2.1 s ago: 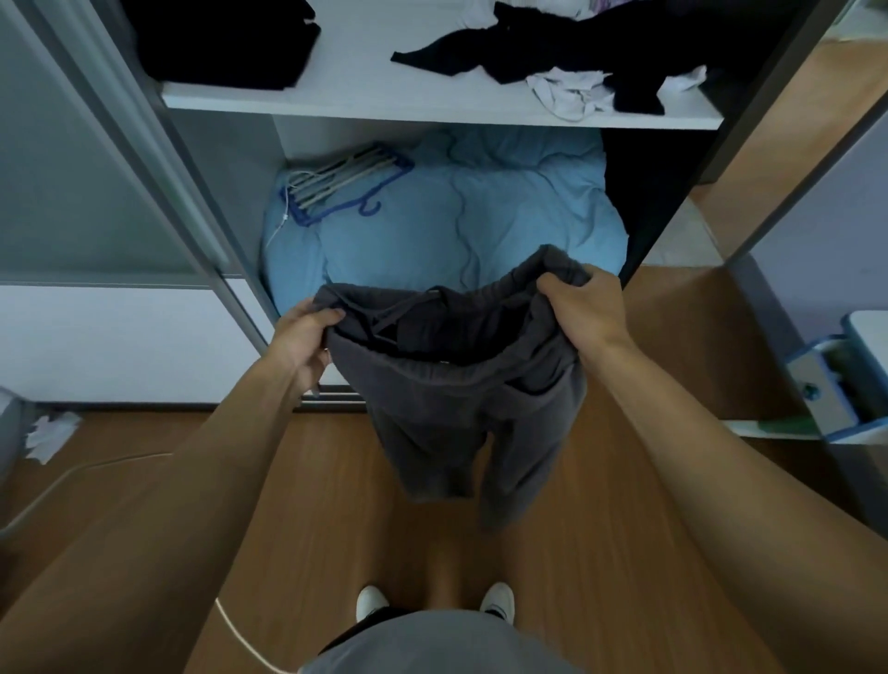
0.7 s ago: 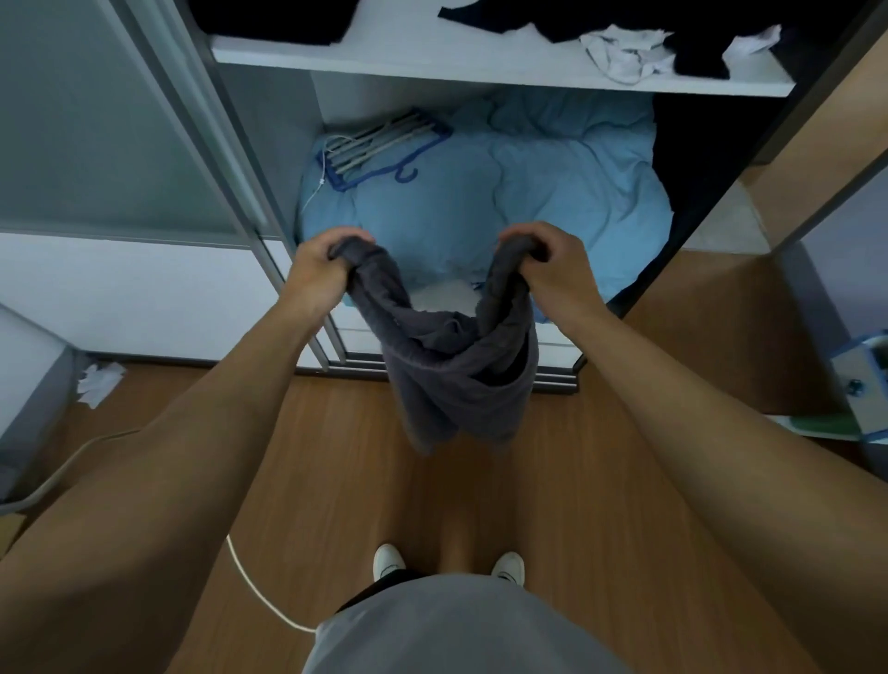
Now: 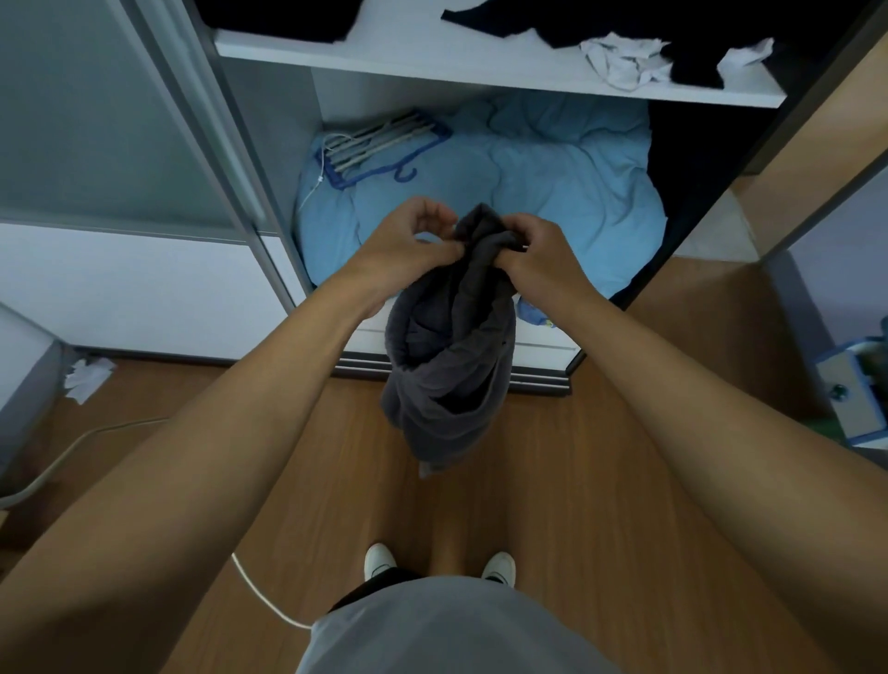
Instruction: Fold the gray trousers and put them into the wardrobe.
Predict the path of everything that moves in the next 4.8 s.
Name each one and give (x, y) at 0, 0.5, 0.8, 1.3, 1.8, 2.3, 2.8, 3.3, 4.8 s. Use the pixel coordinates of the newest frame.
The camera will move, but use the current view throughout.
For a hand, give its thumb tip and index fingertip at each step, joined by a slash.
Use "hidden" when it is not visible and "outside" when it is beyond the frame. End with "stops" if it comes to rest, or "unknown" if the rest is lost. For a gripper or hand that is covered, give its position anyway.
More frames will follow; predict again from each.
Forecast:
gray trousers: (451, 341) (445, 349) (437, 346) (419, 333) (425, 320) (500, 310) (471, 307) (471, 326) (492, 364)
left hand: (459, 251)/(454, 226) (387, 326)/(387, 322) (382, 286)/(396, 265) (371, 268)/(366, 261) (370, 249)/(376, 234) (477, 253)/(475, 236) (428, 233)/(444, 250) (458, 272)/(463, 278) (469, 334)/(459, 319)
right hand: (492, 251)/(484, 239) (502, 283)/(486, 248) (520, 286)/(491, 257) (479, 322)/(482, 225) (479, 259)/(486, 231) (581, 205)/(550, 214) (516, 250)/(513, 252) (520, 296)/(503, 303) (544, 270)/(514, 291)

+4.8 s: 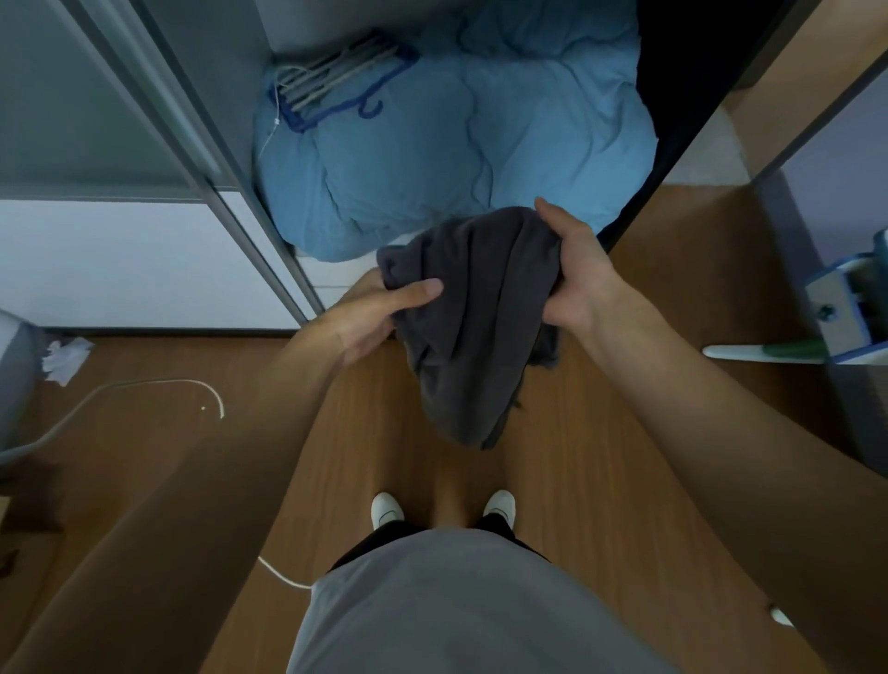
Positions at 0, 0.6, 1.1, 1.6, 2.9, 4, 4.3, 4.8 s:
gray trousers: (476, 313) (438, 309) (452, 314) (436, 314) (424, 323) (450, 329) (438, 292) (429, 277)
left hand: (448, 282)/(437, 266) (343, 218)/(387, 241) (376, 221)/(390, 233) (390, 232)/(398, 240) (354, 227)/(370, 225) (423, 278)/(418, 269) (428, 203)/(420, 216) (391, 185)/(348, 135)
right hand: (527, 203)/(495, 230) (501, 247)/(496, 241) (492, 276)/(484, 263) (463, 283)/(474, 268) (487, 280)/(472, 261) (468, 253)/(493, 258) (478, 289)/(481, 254) (439, 212)/(421, 218)

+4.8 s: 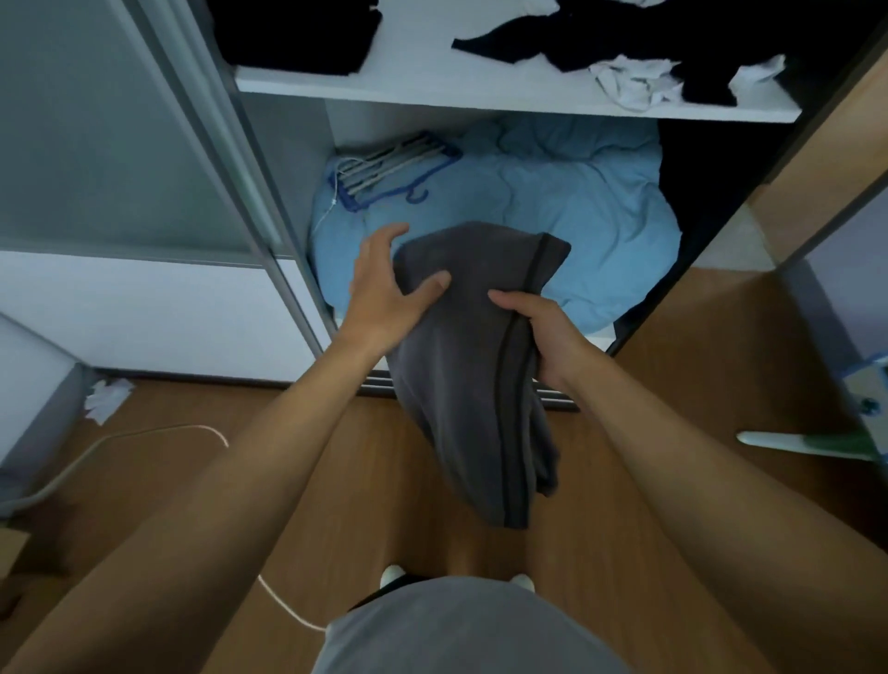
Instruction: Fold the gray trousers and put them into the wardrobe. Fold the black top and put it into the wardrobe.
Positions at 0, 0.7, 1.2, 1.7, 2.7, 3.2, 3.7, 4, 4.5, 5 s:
gray trousers: (472, 354) (442, 369) (399, 379) (353, 386) (367, 312) (339, 20) outside (449, 23) (434, 32) (428, 35)
black top: (638, 35) (638, 35) (638, 35) (638, 35) (638, 35) (638, 35) (638, 35) (638, 35) outside outside
left hand: (444, 274)/(410, 230) (382, 330)/(412, 348) (376, 322)/(382, 327) (301, 338)/(263, 311) (385, 280)/(378, 255) (386, 27)/(406, 15) outside (450, 28)/(445, 13) (486, 6)/outside (490, 12)/outside
right hand: (485, 299)/(468, 302) (505, 305)/(464, 304) (469, 316)/(445, 322) (376, 322)/(392, 309) (450, 274)/(420, 309) (462, 21)/outside outside outside (515, 20)/(513, 20) (575, 31)/(575, 30)

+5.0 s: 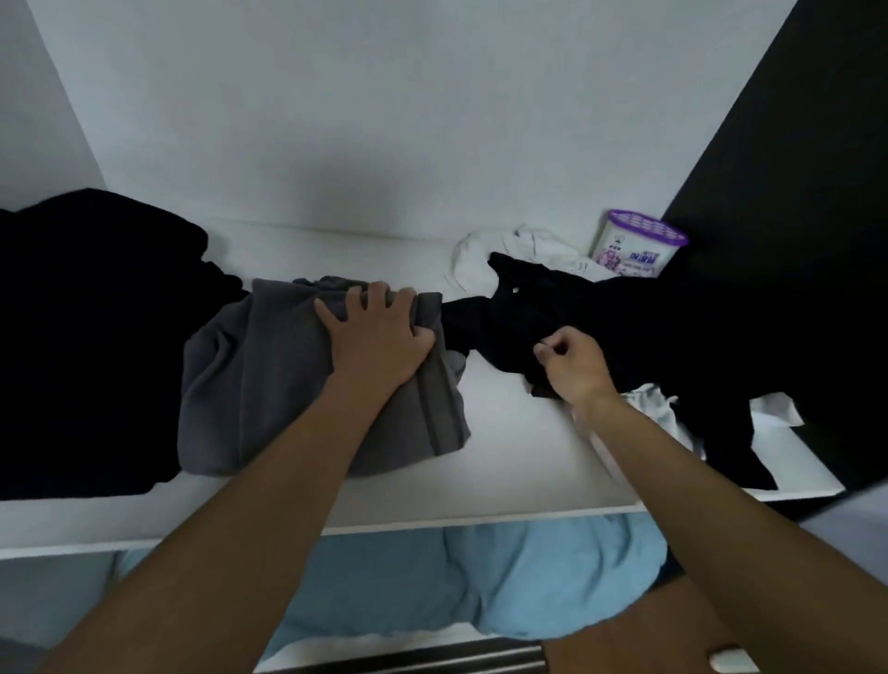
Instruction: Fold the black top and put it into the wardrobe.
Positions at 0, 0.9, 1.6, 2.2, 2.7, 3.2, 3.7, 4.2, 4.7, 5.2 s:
gray trousers: (322, 375) (352, 410) stops
black top: (617, 333) (637, 390) (635, 487) (499, 653) (496, 634) (572, 667) outside outside outside outside
left hand: (420, 327)/(411, 294) (593, 368)/(626, 351) (604, 585)/(626, 549) (522, 666)/(538, 669) (533, 562)/(537, 533) (465, 472)/(464, 420) outside outside outside outside
right hand: (538, 347)/(541, 354) (725, 451)/(654, 467) (842, 532)/(796, 534) outside (559, 651)/(491, 553) outside/(599, 655) outside outside outside outside

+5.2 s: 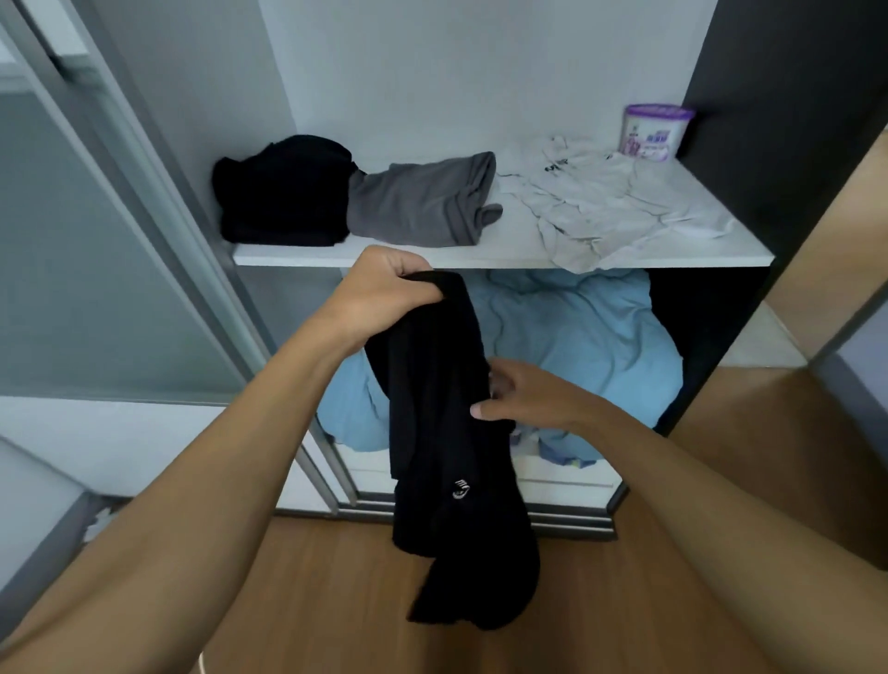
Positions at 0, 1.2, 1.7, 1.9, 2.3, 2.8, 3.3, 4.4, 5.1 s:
black top: (451, 452) (465, 473) (468, 467) (482, 466) (474, 493) (461, 537) (476, 525) (518, 573) (484, 544)
left hand: (438, 296)/(435, 303) (410, 362)/(421, 366) (388, 382)/(393, 383) (404, 411)/(381, 430) (465, 424)/(465, 450) (472, 430)/(460, 460) (466, 481)/(487, 459) (471, 512)/(473, 490) (428, 527)/(432, 539)
right hand: (469, 409)/(462, 388) (543, 387)/(534, 401) (532, 435)/(543, 440) (571, 399)/(582, 400) (518, 433)/(522, 460) (476, 457)/(478, 476) (497, 475)/(478, 467) (498, 467)/(494, 458) (517, 505)/(512, 501)

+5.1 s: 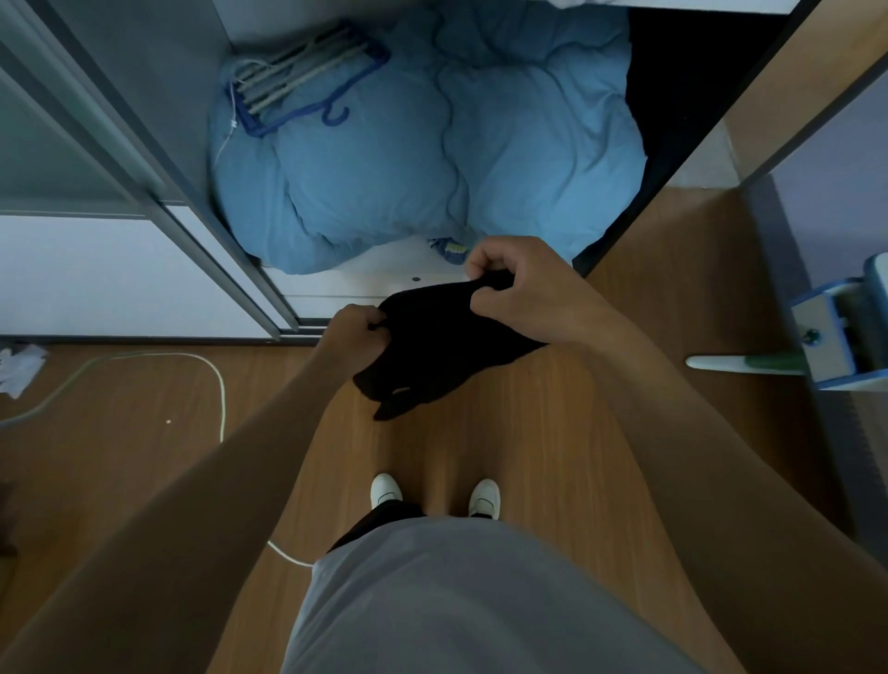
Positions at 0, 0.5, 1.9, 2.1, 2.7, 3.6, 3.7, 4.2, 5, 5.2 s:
black top: (437, 341) (415, 367) (430, 353) (437, 344) (468, 314) (447, 320) (450, 308) (431, 332) (451, 293) (448, 341)
left hand: (375, 333)/(380, 343) (332, 313)/(352, 320) (397, 291)/(411, 286) (391, 296)/(404, 298) (438, 318)/(440, 334) (397, 247)/(406, 267) (403, 236)/(412, 258) (393, 224)/(418, 244) (403, 253)/(424, 251) (410, 253)/(417, 258)
right hand: (477, 294)/(471, 288) (452, 314)/(473, 335) (422, 292)/(418, 300) (424, 274)/(414, 285) (454, 218)/(446, 221) (504, 255)/(496, 277) (495, 251)/(489, 264) (464, 278)/(459, 272) (509, 251)/(497, 248) (510, 253)/(494, 262)

